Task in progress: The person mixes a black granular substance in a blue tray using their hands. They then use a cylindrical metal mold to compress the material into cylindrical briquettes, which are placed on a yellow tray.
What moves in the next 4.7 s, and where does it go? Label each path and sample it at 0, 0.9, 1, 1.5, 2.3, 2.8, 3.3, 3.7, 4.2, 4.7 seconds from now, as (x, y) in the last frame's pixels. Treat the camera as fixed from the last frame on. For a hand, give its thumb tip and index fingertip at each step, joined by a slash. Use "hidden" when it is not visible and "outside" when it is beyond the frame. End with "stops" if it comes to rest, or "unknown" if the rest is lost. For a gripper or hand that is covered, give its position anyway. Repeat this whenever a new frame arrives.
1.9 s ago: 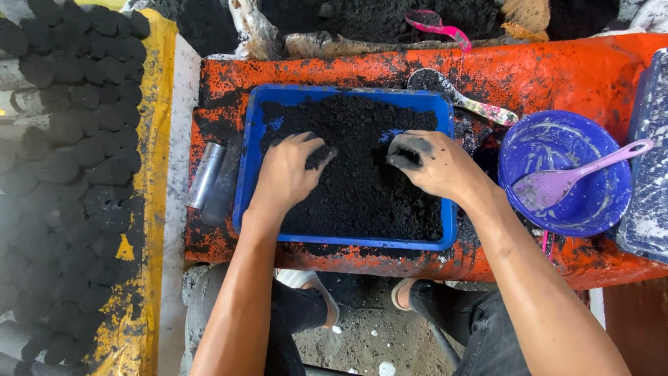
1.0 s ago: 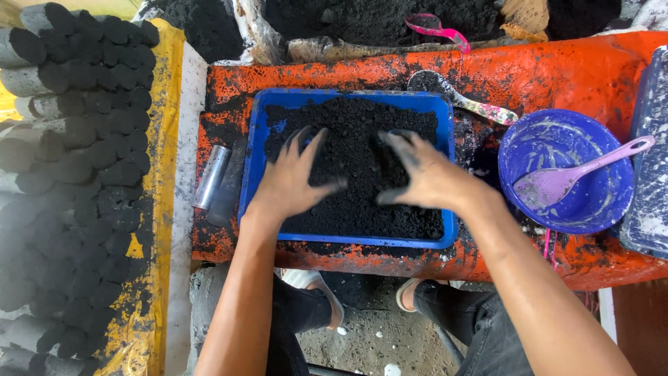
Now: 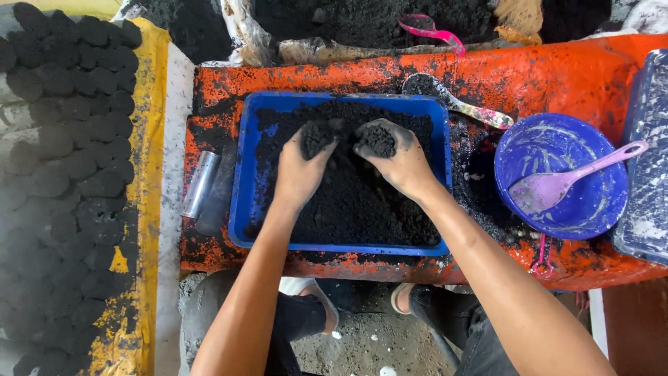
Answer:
silver metal tube mold: (200, 185) (200, 185) (200, 185) (200, 185) (200, 185) (200, 185) (200, 185) (200, 185) (200, 185) (202, 163)
left hand: (333, 138)/(330, 134) (336, 145)/(337, 151) (330, 145)/(330, 165) (335, 156)/(327, 141) (354, 130)/(342, 124) (350, 158)/(341, 138) (313, 225)/(307, 215) (365, 243)/(352, 191) (268, 185)/(246, 147) (210, 182)/(181, 152)
right hand: (359, 143)/(360, 132) (370, 140)/(368, 125) (371, 141)/(372, 133) (367, 150)/(371, 149) (352, 158)/(355, 157) (371, 174)/(376, 129) (375, 197)/(376, 186) (386, 200)/(390, 185) (384, 220)/(392, 176) (380, 211)/(377, 191)

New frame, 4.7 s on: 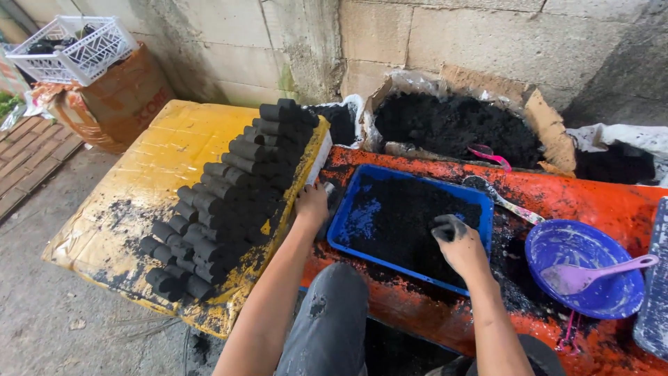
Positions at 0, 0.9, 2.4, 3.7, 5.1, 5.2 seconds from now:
silver metal tube mold: (324, 194) (391, 194) (412, 202) (376, 202) (400, 206) (395, 212)
left hand: (323, 207)/(314, 185) (393, 213)/(384, 165) (408, 229)/(407, 196) (385, 216)/(370, 199) (400, 222)/(393, 204) (398, 223)/(392, 204)
right hand: (435, 232)/(435, 223) (433, 213)/(431, 203) (415, 202)/(421, 193) (411, 235)/(410, 213) (410, 202)/(411, 187) (404, 210)/(401, 198)

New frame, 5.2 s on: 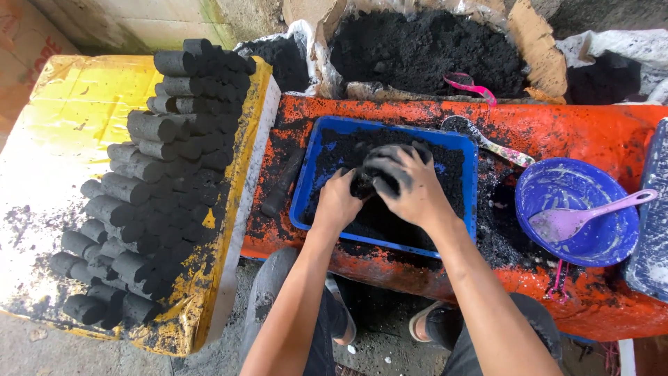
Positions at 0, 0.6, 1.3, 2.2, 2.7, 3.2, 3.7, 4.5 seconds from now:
silver metal tube mold: (364, 181) (365, 173) (370, 179) (346, 156) (388, 155) (394, 156) (376, 170) (357, 167)
left hand: (370, 194)/(361, 169) (372, 189)/(358, 158) (373, 195)/(371, 166) (346, 149)/(341, 156) (372, 159)/(386, 165) (378, 161)/(397, 161) (390, 170)/(349, 163) (370, 173)/(357, 155)
right hand: (375, 182)/(370, 166) (390, 177)/(385, 152) (386, 183)/(377, 176) (386, 161)/(386, 158) (403, 154)/(408, 139) (410, 158)/(415, 151) (381, 170)/(374, 171) (404, 187)/(407, 172)

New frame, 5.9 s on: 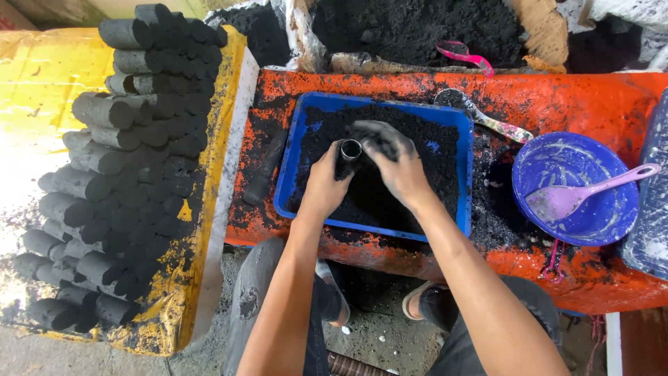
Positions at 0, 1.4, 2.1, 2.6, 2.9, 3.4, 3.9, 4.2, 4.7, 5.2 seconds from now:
right hand: (357, 141)/(353, 123) (385, 194)/(405, 153) (371, 122)/(377, 114) (382, 207)/(381, 181) (397, 125)/(408, 122) (364, 218)/(363, 166) (381, 129)/(398, 123) (378, 124)/(367, 111) (394, 221)/(393, 194) (355, 149)/(357, 129)

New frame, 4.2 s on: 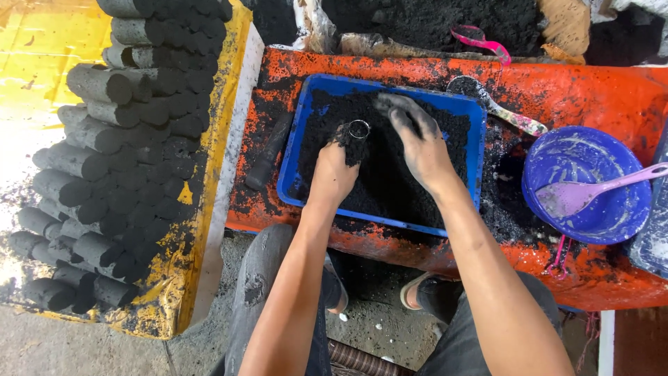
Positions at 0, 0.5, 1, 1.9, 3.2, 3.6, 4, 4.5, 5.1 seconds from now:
black plunger rod: (269, 153) (269, 153) (269, 153) (269, 153) (269, 153) (269, 153) (269, 153) (252, 123) (381, 120)
left hand: (359, 150)/(355, 138) (366, 142)/(355, 127) (365, 150)/(359, 130) (356, 151)/(353, 130) (360, 150)/(353, 126) (360, 153)/(354, 131) (362, 154)/(351, 135) (359, 148)/(348, 127) (343, 154)/(337, 133)
right hand: (391, 107)/(379, 93) (400, 210)/(400, 183) (365, 133)/(367, 112) (366, 147)/(363, 134) (374, 122)/(387, 99) (373, 164)/(363, 133) (284, 158)/(270, 153) (242, 142)/(243, 118) (374, 135)/(378, 93)

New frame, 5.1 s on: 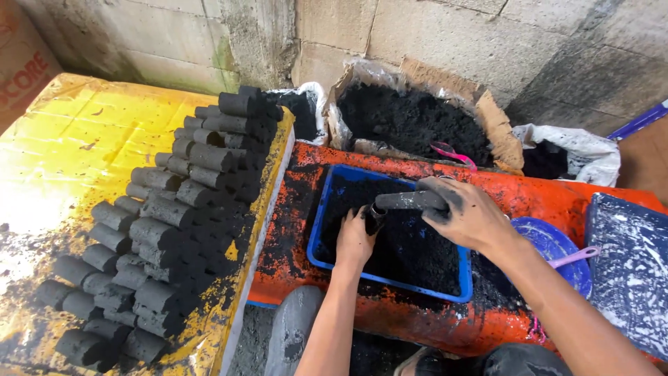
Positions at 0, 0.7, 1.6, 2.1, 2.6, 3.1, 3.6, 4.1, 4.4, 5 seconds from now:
silver metal tube mold: (376, 215) (373, 225) (373, 218) (369, 215) (366, 214) (370, 212) (370, 216) (373, 213) (409, 231) (427, 232)
black plunger rod: (412, 201) (394, 198) (386, 204) (374, 195) (376, 193) (382, 193) (378, 200) (384, 196) (447, 242) (451, 278)
left hand: (373, 225)/(367, 209) (373, 235)/(366, 210) (366, 238)/(365, 215) (368, 233)/(361, 212) (367, 227)/(364, 206) (371, 223)/(366, 209) (377, 223)/(375, 212) (375, 226)/(373, 211) (352, 244)/(362, 206) (394, 227)/(394, 209)
right hand: (422, 208)/(423, 182) (399, 195)/(396, 195) (382, 207)/(390, 204) (370, 198)/(380, 192) (359, 195)/(378, 195) (392, 199)/(395, 191) (385, 197)/(389, 190) (391, 200)/(392, 188) (463, 234)/(474, 227) (473, 282)/(476, 287)

